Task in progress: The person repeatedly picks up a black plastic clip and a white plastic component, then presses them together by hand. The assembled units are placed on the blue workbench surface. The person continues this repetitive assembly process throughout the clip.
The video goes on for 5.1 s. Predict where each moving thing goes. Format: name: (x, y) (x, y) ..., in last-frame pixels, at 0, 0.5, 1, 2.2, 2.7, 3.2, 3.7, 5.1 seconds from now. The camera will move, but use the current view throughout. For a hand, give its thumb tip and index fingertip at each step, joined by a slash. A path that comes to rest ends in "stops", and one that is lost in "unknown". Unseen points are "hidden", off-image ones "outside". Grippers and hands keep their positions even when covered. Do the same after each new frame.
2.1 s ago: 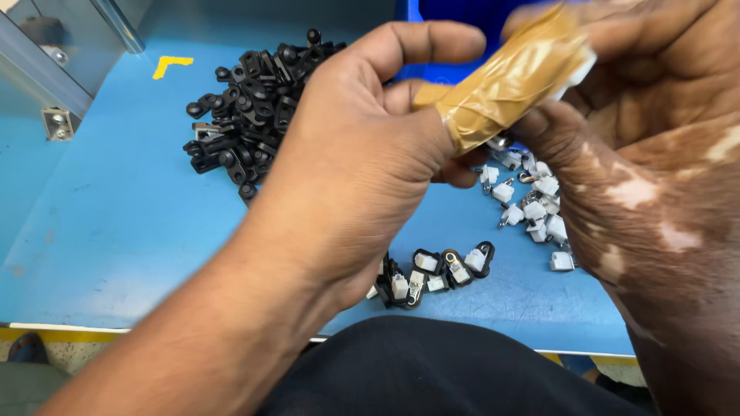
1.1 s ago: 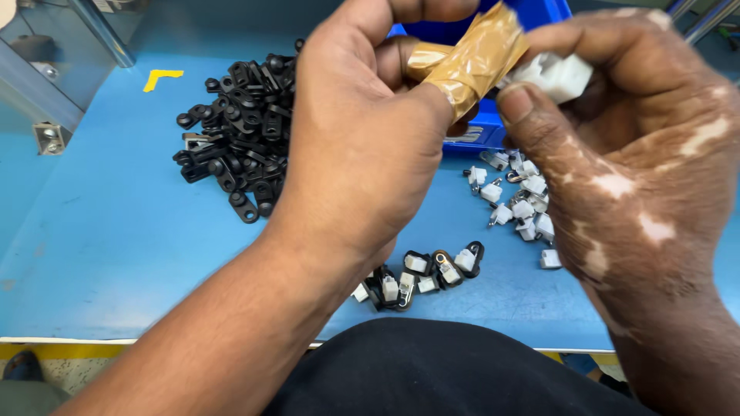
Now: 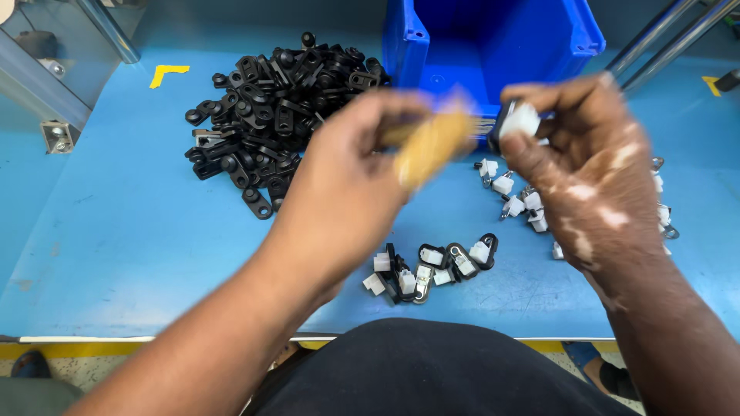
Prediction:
bunch of assembled black-and-white units: (428, 269) (428, 259) (19, 214) (36, 170) stops
white plastic component: (520, 121) (440, 224) (3, 162) hidden hidden hidden hidden hidden
white plastic component: hidden hidden hidden hidden (506, 180) (501, 187) (473, 180) (483, 120)
black plastic clip: hidden hidden hidden hidden hidden (400, 188) (434, 201) (466, 159)
handful of white plastic components: hidden hidden hidden (517, 193) (477, 221) (500, 230) stops
left hand: (449, 146)/(442, 105) (450, 296)/(427, 222) (101, 217)/(11, 174) (386, 189)/(379, 170) (379, 222)/(389, 209) (392, 191)/(401, 175) (428, 166)/(439, 140) (436, 149)/(454, 105)
right hand: (507, 143)/(536, 114) (457, 217)/(441, 216) outside (505, 186)/(520, 169) (468, 235)/(461, 214) (499, 202)/(498, 180) (473, 194)/(472, 165) (493, 138)/(487, 105)

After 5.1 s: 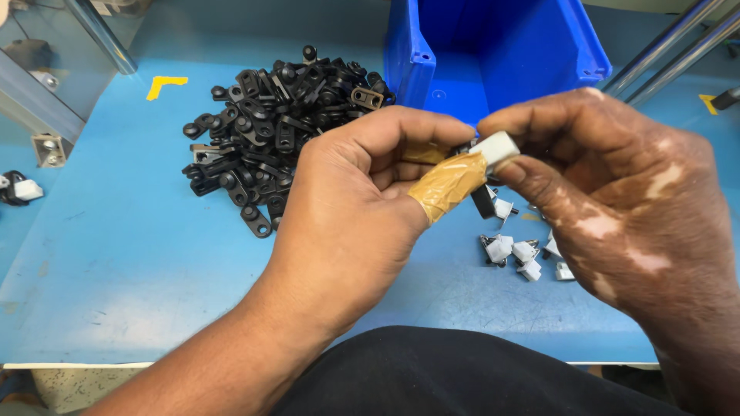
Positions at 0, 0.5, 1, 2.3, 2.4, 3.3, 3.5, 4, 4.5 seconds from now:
white plastic component: (495, 150) (449, 127) (576, 149) (513, 225) (526, 213) (496, 253) (491, 247) (435, 306) (453, 281)
black plastic clip: hidden (351, 179) (568, 204) hidden hidden (485, 265) (484, 243) (426, 299) (446, 290)
left hand: (450, 185)/(469, 140) (418, 146)/(433, 132) (499, 176)/(510, 136) (487, 154)/(491, 97) (469, 169)/(477, 128) (459, 170)/(464, 146) (443, 165)/(448, 156) (405, 204)/(399, 185) (383, 207)/(390, 181)
right hand: (508, 173)/(502, 139) (461, 144)/(457, 103) (529, 165)/(577, 115) (480, 222)/(512, 183) (504, 216)/(532, 185) (460, 242)/(494, 199) (471, 256)/(495, 218) (428, 322)/(431, 288) (478, 202)/(481, 197)

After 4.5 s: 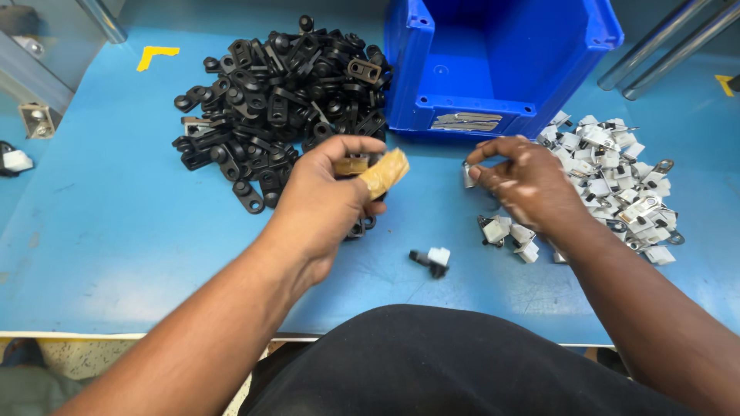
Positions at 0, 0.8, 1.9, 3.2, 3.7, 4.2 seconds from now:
white plastic component: (471, 174) (471, 164) (510, 120) (635, 105) (543, 162) (533, 163)
black plastic clip: (364, 158) (445, 184) (474, 166) (538, 99) (523, 114) (511, 126)
left hand: (376, 183)/(384, 155) (411, 178)/(438, 181) (455, 129)/(467, 98) (517, 66)/(495, 17) (483, 119)/(491, 55) (464, 126)/(478, 83)
right hand: (477, 181)/(480, 176) (465, 183)/(473, 155) (494, 149)/(534, 92) (559, 100)/(582, 75) (492, 172)/(571, 106) (472, 178)/(558, 140)

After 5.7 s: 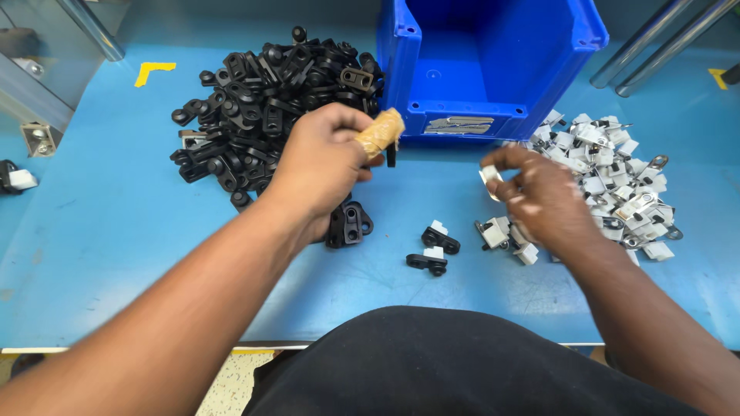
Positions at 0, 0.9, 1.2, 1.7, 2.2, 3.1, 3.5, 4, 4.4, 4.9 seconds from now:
white plastic component: (491, 178) (480, 102) (489, 110) (541, 85) (595, 101) (540, 145) (521, 160) (482, 215) (484, 218) (479, 220)
black plastic clip: (391, 150) (468, 179) (456, 158) (487, 148) (505, 94) (525, 110) (529, 120) (474, 182) (479, 193) (475, 192)
left hand: (372, 145)/(379, 129) (455, 142)/(452, 113) (425, 149)/(431, 70) (480, 91)/(494, 12) (458, 86)/(459, 56) (489, 106)/(500, 52) (484, 137)/(482, 73) (433, 228)/(441, 172) (446, 223)/(467, 157) (437, 217)/(438, 202)
right hand: (490, 193)/(487, 178) (477, 140)/(475, 98) (474, 137)/(497, 84) (498, 108)/(548, 55) (521, 100)/(543, 89) (499, 173)/(571, 117) (481, 188)/(558, 137) (467, 235)/(494, 195) (460, 234)/(505, 193) (463, 242)/(497, 202)

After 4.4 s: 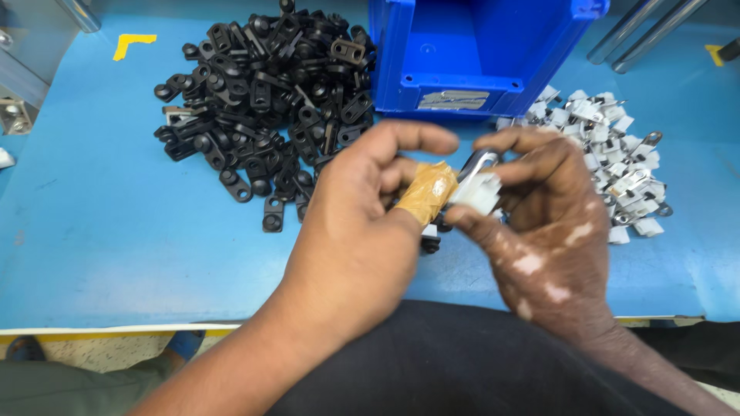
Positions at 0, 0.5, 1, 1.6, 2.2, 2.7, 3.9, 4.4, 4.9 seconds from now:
white plastic component: (478, 193) (471, 196) (457, 202) (441, 207) (434, 205) (421, 256) stops
black plastic clip: (473, 168) (469, 167) (452, 179) (437, 178) (426, 183) (404, 263) stops
black plastic clip: hidden hidden hidden hidden hidden hidden (430, 194) (415, 180) (424, 173)
left hand: (439, 199)/(461, 131) (431, 193)/(432, 179) (391, 204)/(415, 187) (380, 236)/(411, 230) (389, 214)/(408, 206) (361, 206)/(353, 186) (392, 177)/(412, 158) (390, 165)/(414, 156) (390, 164)/(425, 177)
right hand: (453, 210)/(499, 168) (457, 219)/(491, 177) (432, 221)/(478, 178) (422, 236)/(447, 197) (423, 234)/(447, 196) (466, 221)/(466, 201) (421, 167)/(449, 154) (451, 171)/(448, 128) (455, 171)/(462, 134)

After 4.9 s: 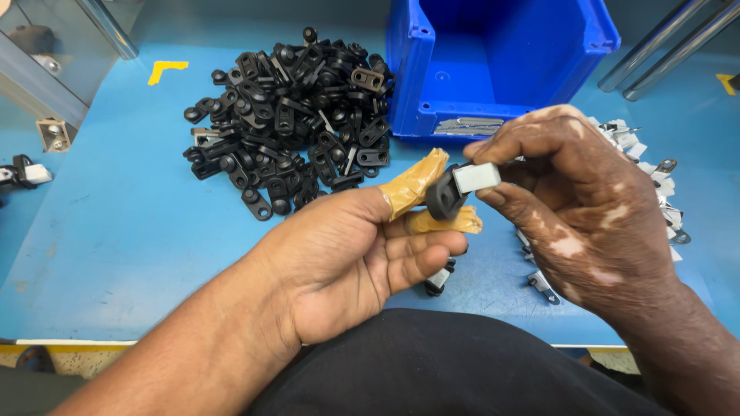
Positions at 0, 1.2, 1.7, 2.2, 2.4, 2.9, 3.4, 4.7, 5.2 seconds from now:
white plastic component: (476, 177) (568, 104) (590, 111) (664, 97) (660, 86) (557, 128) (500, 158) (408, 220) hidden
black plastic clip: (445, 194) (521, 160) (516, 164) (560, 102) (561, 102) (524, 116) (491, 129) (420, 224) hidden
white plastic component: hidden hidden hidden hidden hidden hidden hidden (531, 225) (510, 171)
black plastic clip: hidden hidden hidden hidden hidden hidden hidden (408, 168) (448, 173)
left hand: (412, 185)/(445, 199) (516, 133)/(537, 69) (597, 68)/(608, 9) (498, 112)/(513, 62) (505, 101)/(512, 44) (512, 93)/(508, 26) (467, 121)/(463, 82) (389, 189)/(398, 157) (405, 183)/(426, 159)
right hand: (477, 193)/(484, 158) (540, 132)/(599, 74) (542, 142)/(620, 90) (588, 102)/(616, 94) (592, 89)/(600, 92) (530, 152)/(565, 98) (471, 199)/(539, 138) (530, 228)/(516, 214) (518, 175)/(513, 138)

